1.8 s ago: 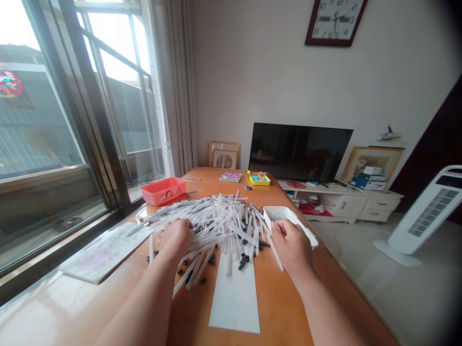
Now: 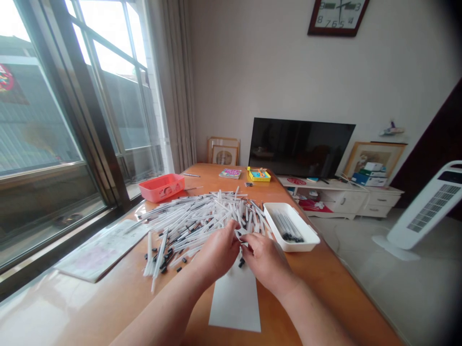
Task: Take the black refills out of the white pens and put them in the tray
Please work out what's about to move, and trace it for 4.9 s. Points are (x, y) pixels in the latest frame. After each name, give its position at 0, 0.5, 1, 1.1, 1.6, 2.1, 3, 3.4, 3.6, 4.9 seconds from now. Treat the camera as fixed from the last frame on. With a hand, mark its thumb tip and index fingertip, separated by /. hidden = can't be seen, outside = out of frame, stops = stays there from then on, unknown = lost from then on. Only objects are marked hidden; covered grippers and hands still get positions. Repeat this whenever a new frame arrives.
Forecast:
translucent white pen barrel: (240, 238) (255, 231) (264, 225) (265, 225) (267, 224) (269, 223) (268, 222) (266, 224) (255, 225) (256, 232)
black pen refill: hidden hidden hidden hidden hidden (271, 221) (270, 219) (275, 219) (285, 217) hidden
left hand: (235, 243)/(241, 231) (217, 213)/(216, 213) unknown
right hand: (246, 245)/(239, 240) (259, 235)/(255, 236) (265, 228)/(263, 237) (265, 228)/(264, 237) (266, 228)/(263, 234) (267, 226)/(266, 235) (264, 226)/(266, 238) (265, 222)/(261, 227) (273, 218)/(269, 220) (270, 219)/(262, 218)

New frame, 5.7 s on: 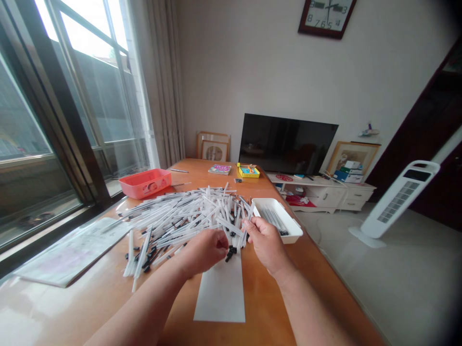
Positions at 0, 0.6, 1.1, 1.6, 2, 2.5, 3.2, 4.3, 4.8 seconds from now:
translucent white pen barrel: (247, 226) (247, 228) (231, 227) (230, 227) (230, 227) (230, 227) (230, 247) stops
small black pen cap: hidden (227, 251) (218, 224) (216, 221) (217, 222) (216, 222) (218, 219) (220, 222) hidden
left hand: (226, 253)/(229, 254) (223, 259)/(227, 260) (221, 226)/(218, 223) (219, 223)/(216, 219) (220, 225)/(217, 220) (217, 217)/(216, 219) (217, 215)/(222, 217) stops
right hand: (247, 220)/(246, 233) (246, 223)/(250, 236) (238, 232)/(233, 235) (231, 242)/(225, 245) (231, 243)/(224, 245) (231, 241)/(229, 249) (229, 237)/(222, 246) (226, 235)/(222, 242) (227, 234)/(222, 242)

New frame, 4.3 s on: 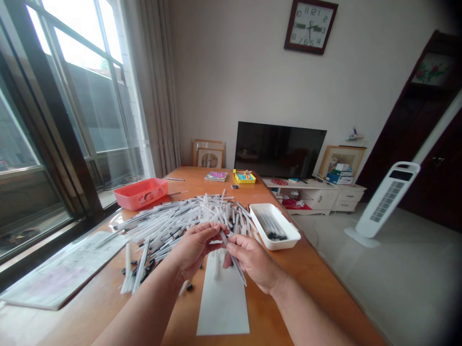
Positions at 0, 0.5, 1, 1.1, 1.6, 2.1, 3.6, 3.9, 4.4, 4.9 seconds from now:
translucent white pen barrel: (233, 258) (233, 257) (233, 256) (232, 256) (235, 257) (234, 260) (249, 249) (244, 244) (243, 232) (244, 231)
left hand: (222, 226)/(226, 231) (220, 225)/(224, 228) (222, 226)/(224, 231) (221, 226)/(226, 228) (222, 226)/(222, 232) (222, 227)/(225, 230) (194, 268)/(204, 267) (215, 256)/(217, 254) (225, 247)/(223, 244) (225, 241)/(223, 239)
right hand: (228, 243)/(223, 250) (228, 242)/(223, 250) (226, 245)/(228, 253) (228, 242)/(226, 253) (225, 247)/(228, 250) (229, 244)/(223, 256) (246, 228)/(240, 236) (248, 227)/(246, 232) (249, 225)/(248, 228) (248, 225)/(245, 226)

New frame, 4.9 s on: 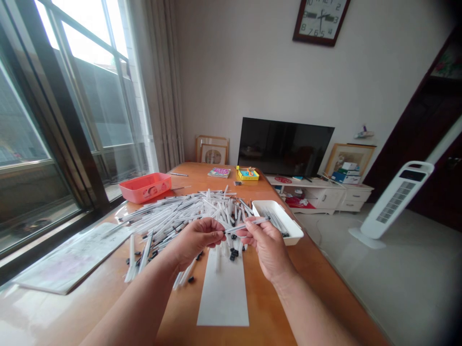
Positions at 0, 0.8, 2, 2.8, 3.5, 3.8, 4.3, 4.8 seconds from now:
translucent white pen barrel: (245, 226) (241, 226) (247, 228) (247, 229) (246, 230) (246, 230) (238, 237) (241, 223)
left hand: (227, 235)/(224, 234) (217, 229)/(216, 228) (184, 245)/(186, 248) (183, 250)/(184, 250) (198, 217)/(196, 221) (197, 216)/(198, 218) (200, 214)/(196, 221) (216, 217)/(213, 224)
right hand: (250, 220)/(247, 221) (253, 220)/(252, 222) (252, 221)/(250, 225) (251, 221)/(248, 226) (250, 221)/(247, 227) (250, 221)/(247, 227) (244, 224)/(241, 230) (251, 220)/(250, 220)

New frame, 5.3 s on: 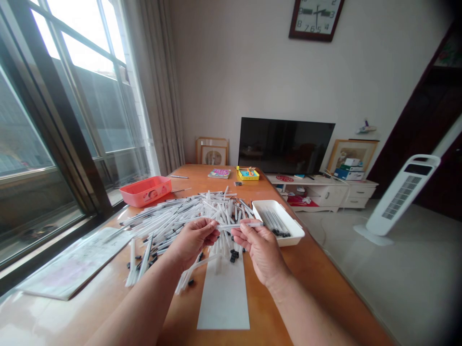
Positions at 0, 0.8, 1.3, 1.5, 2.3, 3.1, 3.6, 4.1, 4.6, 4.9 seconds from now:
translucent white pen barrel: (239, 226) (241, 230) (241, 231) (241, 231) (233, 221) (280, 215) (269, 215) hidden hidden hidden
left hand: (218, 222)/(218, 229) (221, 222)/(221, 228) (223, 222)/(222, 229) (223, 222)/(222, 229) (214, 217)/(212, 223) (209, 213)/(210, 217) (209, 215)/(209, 220) (210, 230)/(208, 236) (206, 264)/(208, 263) (208, 252)/(209, 253)
right hand: (245, 223)/(243, 222) (241, 226)/(238, 228) (242, 227)/(240, 228) (242, 227)/(239, 229) (252, 219)/(250, 219) (286, 216)/(284, 215) (275, 224)/(272, 225) (263, 222)/(260, 222) (242, 236)/(239, 239) (239, 237)/(236, 239)

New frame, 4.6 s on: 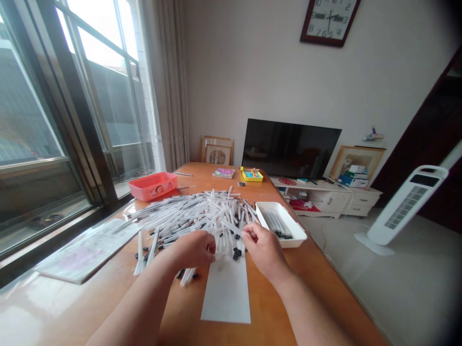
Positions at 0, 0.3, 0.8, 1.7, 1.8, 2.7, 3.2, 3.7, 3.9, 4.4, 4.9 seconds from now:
translucent white pen barrel: (215, 249) (215, 241) (229, 239) (227, 234) (225, 234) (228, 231) (240, 229) (246, 229) (244, 232) (236, 227) (235, 227)
black pen refill: hidden hidden hidden hidden hidden (171, 214) (218, 219) (232, 236) (227, 232) (200, 207) (204, 209)
left hand: (211, 259)/(213, 258) (213, 248)/(214, 249) (231, 242)/(231, 245) (162, 227)/(161, 220) (162, 228)/(160, 222) (178, 217)/(174, 210) (211, 217)/(206, 215) (233, 243)/(235, 244) (233, 237)/(231, 239) (203, 206)/(199, 208) (205, 207)/(200, 209)
right hand: (247, 234)/(244, 236) (244, 235)/(241, 236) (236, 244)/(230, 244) (241, 238)/(237, 240) (240, 239)/(237, 241) (240, 236)/(237, 238) (251, 222)/(249, 224) (255, 220)/(253, 223) (256, 220)/(254, 221) (246, 228)/(244, 232) (245, 229)/(242, 233)

